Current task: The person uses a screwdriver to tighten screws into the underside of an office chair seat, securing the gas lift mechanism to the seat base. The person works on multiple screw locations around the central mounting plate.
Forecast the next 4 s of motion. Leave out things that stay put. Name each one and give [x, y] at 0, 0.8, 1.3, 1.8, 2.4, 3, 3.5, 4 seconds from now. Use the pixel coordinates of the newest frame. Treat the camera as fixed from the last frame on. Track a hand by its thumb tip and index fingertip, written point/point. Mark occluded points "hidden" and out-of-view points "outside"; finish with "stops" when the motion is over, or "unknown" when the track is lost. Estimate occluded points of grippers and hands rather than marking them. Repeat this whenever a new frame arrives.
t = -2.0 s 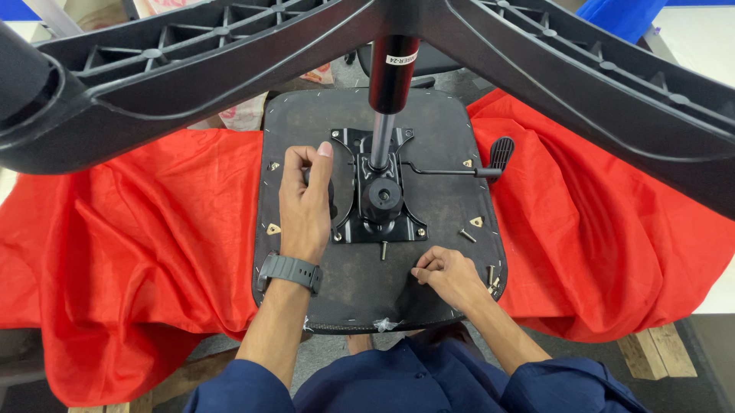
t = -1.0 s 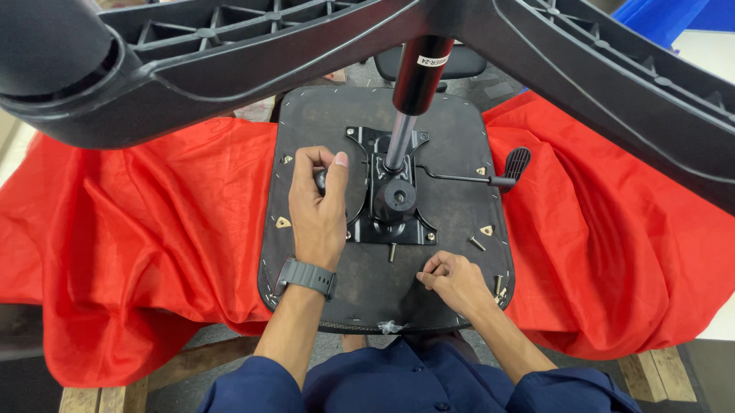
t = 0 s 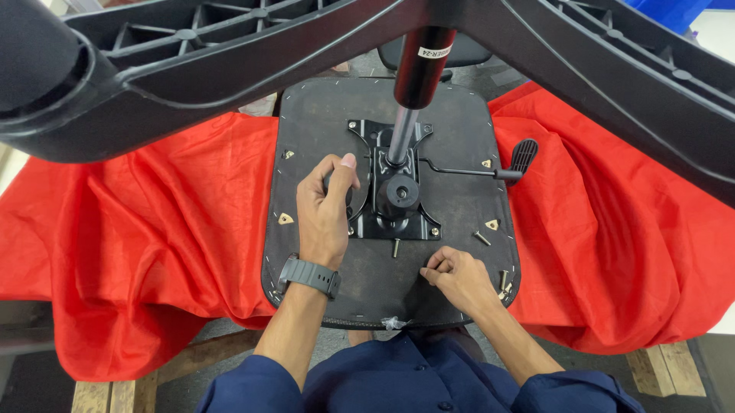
left hand: [347, 155]/[352, 191] [320, 150]/[350, 163] [354, 159]/[362, 174] [360, 156]/[355, 167] [362, 160]/[357, 192] [374, 156]/[356, 178] [349, 150]/[360, 178] [341, 154]/[344, 176]

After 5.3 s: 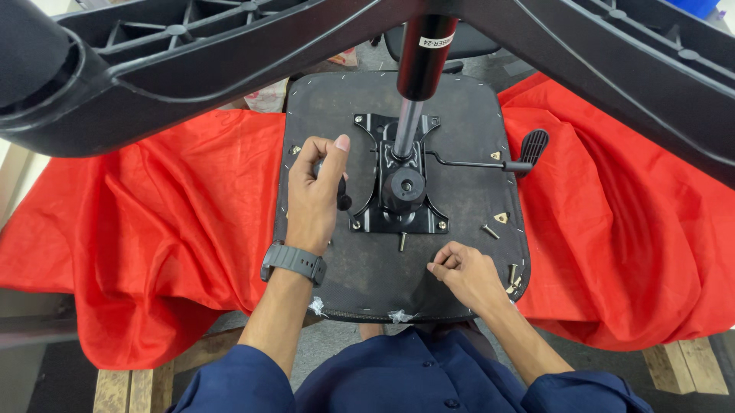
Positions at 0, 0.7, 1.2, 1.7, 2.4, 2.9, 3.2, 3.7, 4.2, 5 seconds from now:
left hand: [342, 141]/[341, 164] [332, 144]/[345, 183] [348, 137]/[355, 154] [328, 137]/[344, 178] [328, 127]/[347, 176] [336, 131]/[337, 154] [340, 135]/[344, 158] [348, 134]/[358, 168] [326, 129]/[356, 174] [343, 134]/[357, 165]

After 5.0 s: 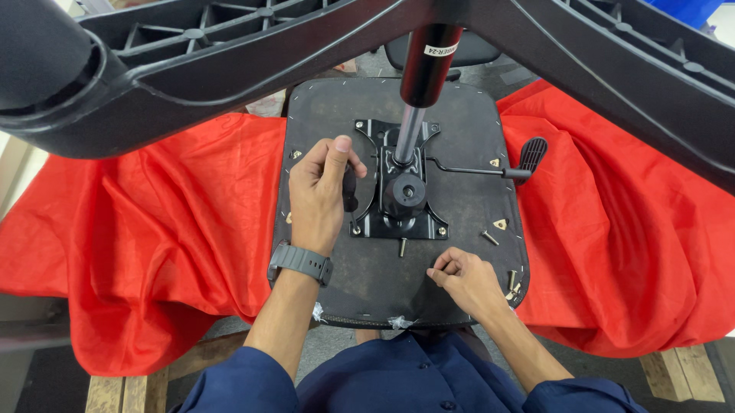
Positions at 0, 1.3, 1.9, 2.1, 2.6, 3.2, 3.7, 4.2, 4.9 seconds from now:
black-handled screwdriver: [349, 187] [340, 191] [329, 179] [344, 178] [351, 187] [345, 194] [342, 189] [346, 193] [340, 187]
left hand: [342, 140]/[356, 171] [318, 134]/[347, 179] [353, 149]/[342, 170] [377, 162]/[350, 166] [341, 144]/[355, 179] [343, 143]/[346, 169] [322, 139]/[354, 181] [350, 152]/[353, 187] [352, 155]/[351, 185]

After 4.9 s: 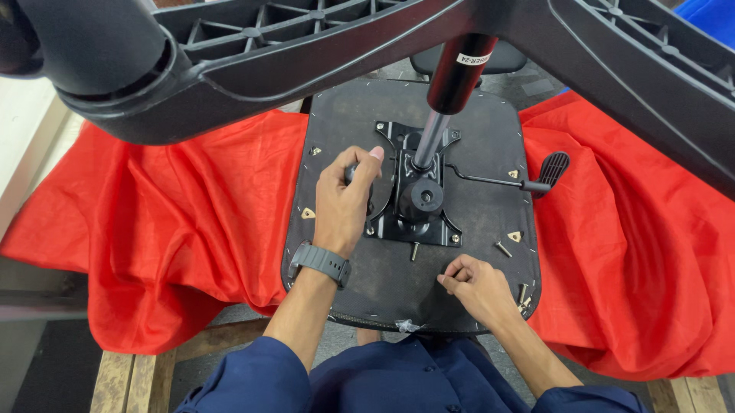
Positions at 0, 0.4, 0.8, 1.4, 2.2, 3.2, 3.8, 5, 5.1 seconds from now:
left hand: [375, 155]/[371, 184] [383, 156]/[374, 167] [361, 148]/[375, 177] [372, 157]/[370, 160] [392, 179]/[363, 158] [384, 173]/[381, 156] [397, 174]/[381, 158] [372, 164]/[378, 146] [362, 157]/[374, 151]

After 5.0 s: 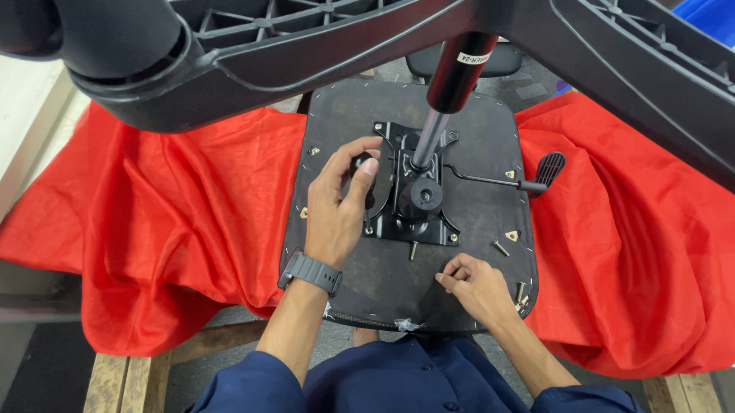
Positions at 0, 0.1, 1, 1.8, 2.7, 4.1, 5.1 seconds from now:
left hand: [372, 164]/[378, 146] [362, 156]/[374, 151] [352, 151]/[370, 153] [382, 168]/[383, 162] [379, 182]/[377, 161] [384, 165]/[381, 142] [358, 162]/[366, 145]

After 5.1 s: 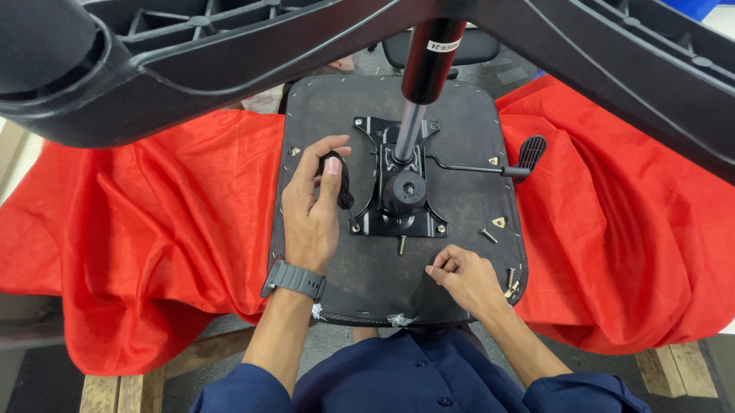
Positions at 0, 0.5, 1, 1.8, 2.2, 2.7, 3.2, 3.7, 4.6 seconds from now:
left hand: [335, 160]/[343, 143] [363, 173]/[355, 157] [336, 162]/[347, 140] [360, 169]/[340, 145] [330, 162]/[338, 138] [367, 169]/[357, 152] [351, 163]/[354, 142] [355, 160]/[358, 141] [377, 177]/[368, 152]

